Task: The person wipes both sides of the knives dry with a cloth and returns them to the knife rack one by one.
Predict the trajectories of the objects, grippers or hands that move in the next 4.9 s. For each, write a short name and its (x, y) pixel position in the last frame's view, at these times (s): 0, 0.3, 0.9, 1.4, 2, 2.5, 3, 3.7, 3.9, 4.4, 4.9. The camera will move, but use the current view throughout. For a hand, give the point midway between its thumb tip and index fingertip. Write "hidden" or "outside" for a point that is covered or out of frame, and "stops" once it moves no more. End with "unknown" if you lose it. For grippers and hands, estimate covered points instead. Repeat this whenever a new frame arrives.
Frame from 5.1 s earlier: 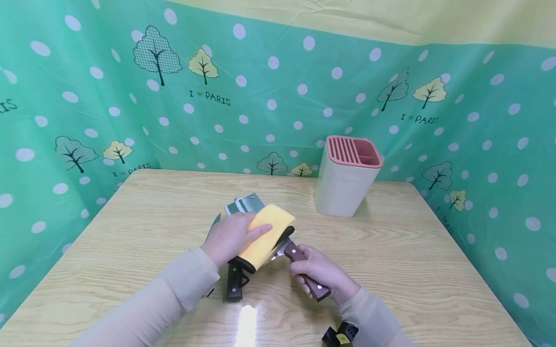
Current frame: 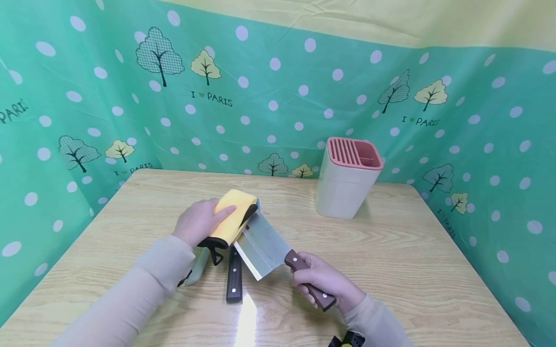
cleaver with brown wooden handle: (272, 249) (273, 249) (275, 248) (278, 244) (280, 236) (279, 229) (276, 226) (274, 227) (276, 226) (275, 228) (274, 231)
yellow cloth with black trim: (229, 218) (226, 217) (222, 216) (218, 214) (222, 212) (224, 216) (230, 217) (235, 215) stops
left hand: (222, 207) (219, 207) (212, 209) (207, 204) (205, 197) (210, 205) (216, 201) (215, 196) (216, 198) stops
right hand: (289, 280) (290, 280) (293, 279) (296, 276) (300, 270) (300, 265) (297, 262) (296, 249) (299, 248) (298, 252) (300, 255)

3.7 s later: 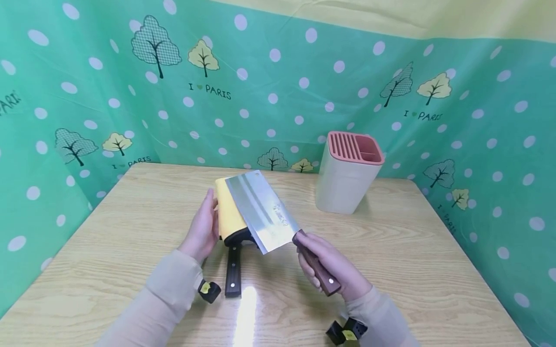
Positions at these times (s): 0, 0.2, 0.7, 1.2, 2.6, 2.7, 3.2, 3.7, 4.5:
yellow cloth with black trim: (234, 210) (233, 209) (234, 209) (231, 209) (227, 213) (227, 213) (229, 219) (230, 222) (234, 223)
left hand: (213, 191) (214, 193) (218, 194) (216, 195) (217, 193) (218, 193) (223, 197) (224, 198) (228, 200)

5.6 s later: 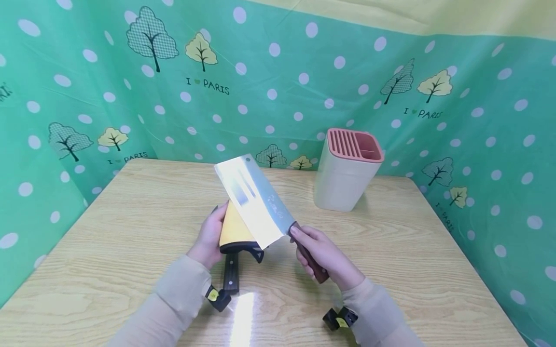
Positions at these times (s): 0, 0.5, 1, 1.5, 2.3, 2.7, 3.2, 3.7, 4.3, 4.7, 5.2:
cleaver with brown wooden handle: (263, 213) (263, 209) (264, 207) (264, 205) (264, 202) (264, 200) (264, 198) (263, 198) (265, 199) stops
yellow cloth with black trim: (237, 225) (243, 225) (248, 228) (253, 231) (257, 234) stops
left hand: (232, 200) (235, 202) (238, 206) (241, 206) (245, 208) (246, 208) (246, 207) (245, 204) (251, 209) stops
right hand: (288, 239) (287, 235) (287, 233) (287, 229) (285, 225) (284, 224) (283, 222) (281, 222) (282, 224) stops

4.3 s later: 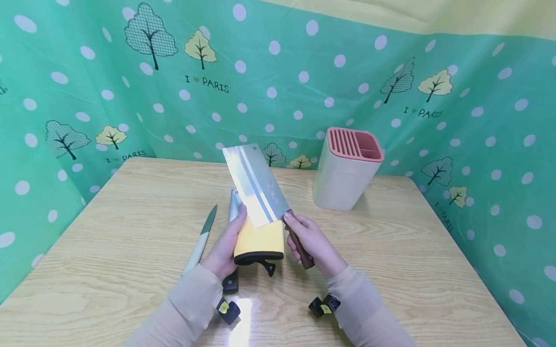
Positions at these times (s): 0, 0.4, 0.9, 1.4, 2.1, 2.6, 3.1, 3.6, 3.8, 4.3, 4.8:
cleaver with brown wooden handle: (264, 199) (264, 200) (264, 202) (263, 204) (263, 206) (263, 210) (263, 212) (263, 217) (262, 218) (264, 221) (266, 223)
yellow cloth with black trim: (260, 234) (259, 235) (257, 235) (253, 233) (248, 231) (244, 230) (242, 230) (237, 230) (237, 230) (235, 228) (233, 226)
left hand: (250, 208) (249, 207) (248, 209) (242, 206) (238, 203) (237, 210) (236, 213) (232, 214) (232, 216) (229, 215) (227, 215)
right hand: (281, 223) (282, 224) (282, 227) (283, 229) (286, 231) (287, 234) (289, 236) (291, 239) (291, 240) (294, 243) (297, 246)

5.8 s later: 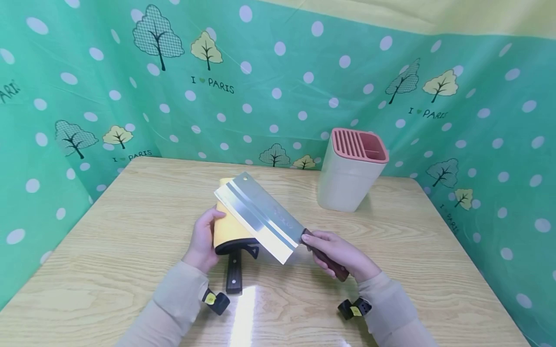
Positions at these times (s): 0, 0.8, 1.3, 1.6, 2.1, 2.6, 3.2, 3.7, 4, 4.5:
cleaver with brown wooden handle: (271, 227) (273, 231) (278, 234) (278, 235) (280, 234) (283, 229) (293, 216) (306, 200) (313, 194) (318, 179)
yellow cloth with black trim: (233, 220) (231, 216) (230, 215) (229, 213) (225, 210) (221, 206) (223, 206) (225, 208) (226, 207) (229, 209)
left hand: (225, 211) (222, 210) (220, 209) (219, 207) (214, 206) (209, 203) (210, 204) (211, 205) stops
right hand: (304, 248) (306, 250) (310, 253) (311, 253) (314, 252) (314, 246) (323, 236) (331, 227) (336, 222) (340, 208)

